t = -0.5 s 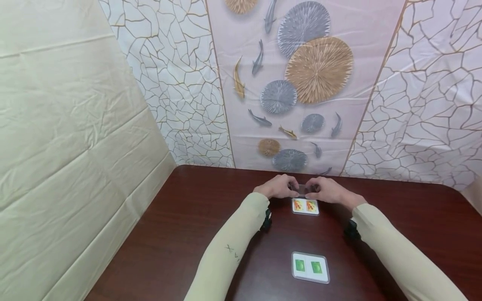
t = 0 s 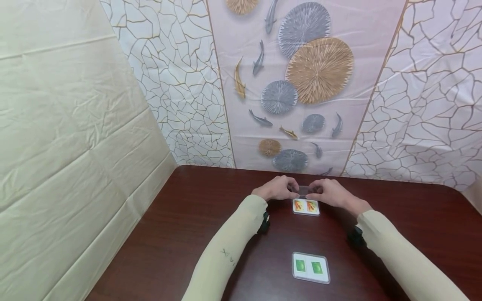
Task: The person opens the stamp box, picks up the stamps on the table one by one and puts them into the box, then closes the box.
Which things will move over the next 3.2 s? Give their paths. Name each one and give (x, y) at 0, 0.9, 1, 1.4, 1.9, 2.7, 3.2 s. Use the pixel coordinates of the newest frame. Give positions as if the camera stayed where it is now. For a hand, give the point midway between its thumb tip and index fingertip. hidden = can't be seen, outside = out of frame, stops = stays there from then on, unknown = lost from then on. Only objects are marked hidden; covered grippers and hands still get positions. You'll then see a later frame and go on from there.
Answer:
clear plastic stamp box lid: (304, 191) (305, 198) (305, 199) (305, 202) (305, 205) (305, 206) hidden
left hand: (302, 193) (303, 199) (303, 199) (303, 202) (304, 206) (303, 208) unknown
right hand: (311, 193) (313, 199) (313, 200) (313, 203) (313, 206) (312, 209) unknown

